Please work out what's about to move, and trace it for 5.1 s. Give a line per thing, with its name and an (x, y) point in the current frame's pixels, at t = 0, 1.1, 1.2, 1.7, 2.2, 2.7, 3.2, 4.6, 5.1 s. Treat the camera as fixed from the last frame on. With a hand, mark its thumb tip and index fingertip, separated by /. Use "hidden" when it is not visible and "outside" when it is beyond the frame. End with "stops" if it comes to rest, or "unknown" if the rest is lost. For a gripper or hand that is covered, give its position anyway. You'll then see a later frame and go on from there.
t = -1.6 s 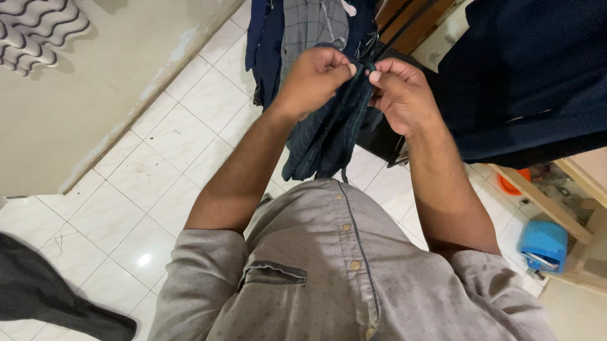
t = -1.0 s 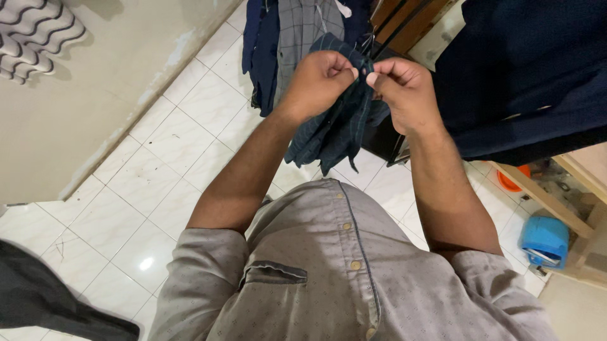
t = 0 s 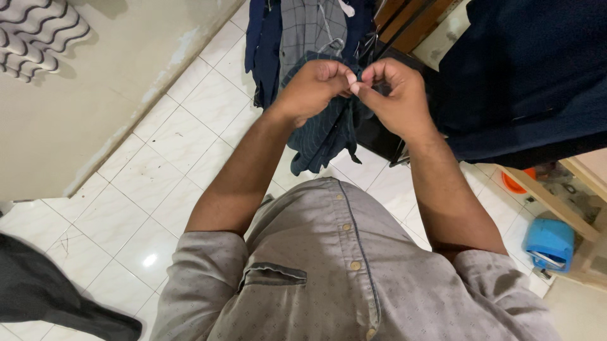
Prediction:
dark blue plaid shirt: (327, 130) (333, 133) (334, 132) (343, 126) (327, 115) (325, 121) (332, 133) stops
left hand: (351, 79)/(355, 83) (361, 63)/(358, 58) (365, 60)/(360, 48) (370, 40)/(363, 46) (358, 21)/(352, 33) (357, 23)/(353, 36) (358, 65)/(351, 70) (356, 69)/(348, 78) (360, 73)/(357, 83)
right hand: (356, 86)/(365, 84) (375, 65)/(374, 68) (379, 64)/(377, 66) (389, 60)/(402, 65) (373, 76)/(377, 75) (353, 85)/(358, 83) (361, 81)/(366, 78) (369, 79)/(372, 75) (365, 84)/(369, 77)

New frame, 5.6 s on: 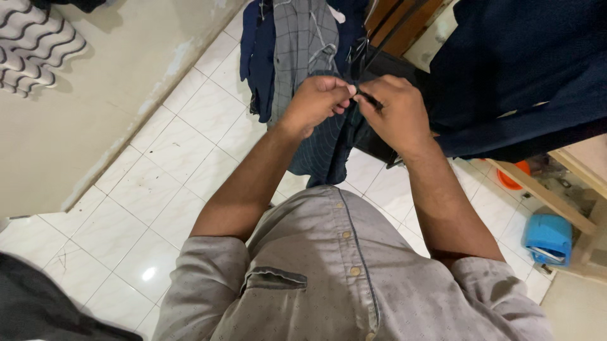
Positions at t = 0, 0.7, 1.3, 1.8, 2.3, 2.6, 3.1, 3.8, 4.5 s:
dark blue plaid shirt: (328, 140) (325, 140) (326, 142) (329, 143) (330, 145) (330, 146) (325, 124) (325, 114) (326, 111)
left hand: (352, 88)/(352, 95) (351, 97)/(354, 78) (360, 91)/(355, 84) (355, 82)/(355, 75) (360, 82)/(359, 76) (363, 83)/(362, 79) (344, 46)/(346, 39) (340, 36)/(344, 28) (329, 32)/(333, 24)
right hand: (359, 100)/(360, 88) (361, 102)/(370, 92) (369, 90)/(376, 87) (369, 90)/(368, 88) (372, 83)/(369, 79) (372, 82)/(370, 84) (374, 82)/(381, 81) (378, 86)/(374, 79) (373, 87)/(381, 88)

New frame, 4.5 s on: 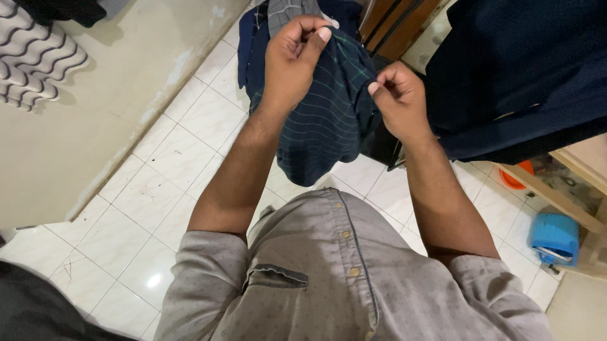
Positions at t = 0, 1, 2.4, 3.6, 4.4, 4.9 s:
dark blue plaid shirt: (325, 112) (335, 145) (300, 132) (322, 164) (359, 163) (349, 166)
left hand: (326, 34)/(330, 27) (353, 88)/(350, 103) (306, 80)/(304, 84) (337, 122)/(333, 125) (383, 130)/(381, 131) (375, 136)/(373, 137)
right hand: (371, 88)/(380, 88) (354, 101)/(361, 100) (341, 121)/(340, 119) (360, 138)/(361, 139) (392, 132)/(394, 127) (384, 138)/(387, 132)

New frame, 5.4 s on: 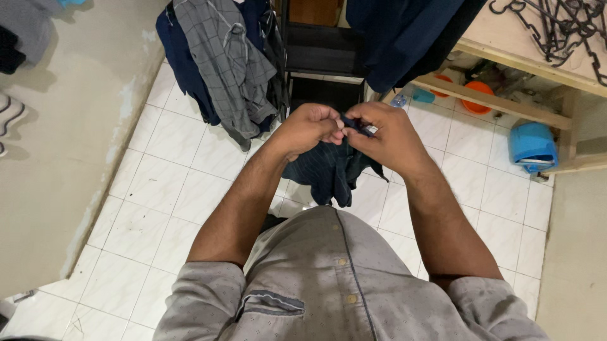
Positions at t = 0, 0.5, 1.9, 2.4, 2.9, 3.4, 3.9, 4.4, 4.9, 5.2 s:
dark blue plaid shirt: (330, 164) (328, 158) (331, 155) (335, 153) (339, 148) (333, 148) (330, 154) (331, 149) (316, 129) (312, 138)
left hand: (339, 124)/(342, 127) (339, 122)/(344, 123) (350, 109)/(348, 105) (351, 111)/(350, 106) (350, 103)/(352, 90) (347, 101)/(348, 90) (349, 106)/(351, 87) (336, 94)/(339, 82) (315, 71)/(322, 63) (322, 76)/(329, 68)
right hand: (347, 134)/(348, 119) (349, 125)/(353, 117) (356, 105)/(365, 105) (359, 97)/(368, 97) (363, 96)/(368, 96) (364, 89)/(370, 88) (364, 93)/(364, 89) (357, 93)/(361, 89) (368, 94)/(362, 96) (341, 106)/(345, 98)

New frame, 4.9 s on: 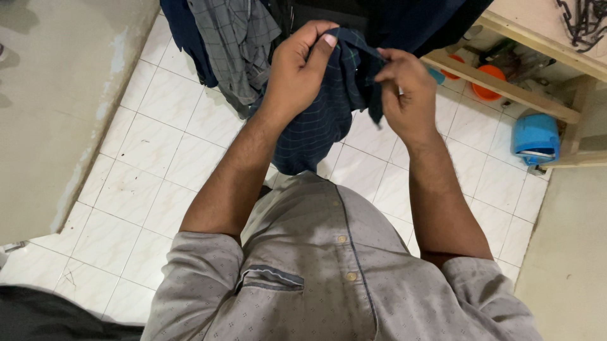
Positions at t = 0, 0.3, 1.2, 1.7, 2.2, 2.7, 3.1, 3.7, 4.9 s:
dark blue plaid shirt: (325, 106) (320, 115) (331, 110) (338, 136) (332, 135) (330, 119) (333, 109) (329, 116) (325, 133)
left hand: (331, 39)/(340, 31) (339, 45)/(347, 37) (333, 50)/(340, 43) (358, 85)/(357, 95) (342, 82)/(350, 89) (330, 71)/(338, 72) (314, 61)/(323, 64) (327, 71)/(332, 75) (347, 90)/(347, 98)
right hand: (386, 71)/(380, 74) (355, 83)/(360, 74) (383, 82)/(382, 80) (360, 86)/(363, 82) (351, 91)/(353, 83) (372, 76)/(368, 59) (375, 79)/(378, 82) (368, 84)/(372, 85) (350, 98)/(354, 87)

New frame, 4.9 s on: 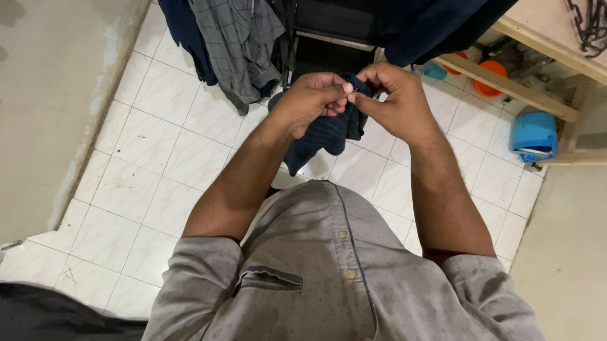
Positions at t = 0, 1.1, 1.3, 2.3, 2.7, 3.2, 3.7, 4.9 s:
dark blue plaid shirt: (327, 130) (331, 131) (330, 130) (335, 132) (321, 115) (316, 108) (325, 113) (315, 102)
left hand: (349, 86)/(349, 94) (351, 84)/(353, 75) (351, 83)/(353, 71) (343, 74)/(345, 61) (326, 53)/(332, 42) (320, 40)/(326, 34) (332, 49)/(340, 40) (310, 36)/(319, 26)
right hand: (353, 95)/(357, 84) (358, 81)/(369, 81) (363, 76)/(372, 75) (355, 82)/(358, 77) (366, 70)/(369, 66) (367, 66)/(375, 72) (346, 78)/(347, 72) (369, 76)/(369, 66)

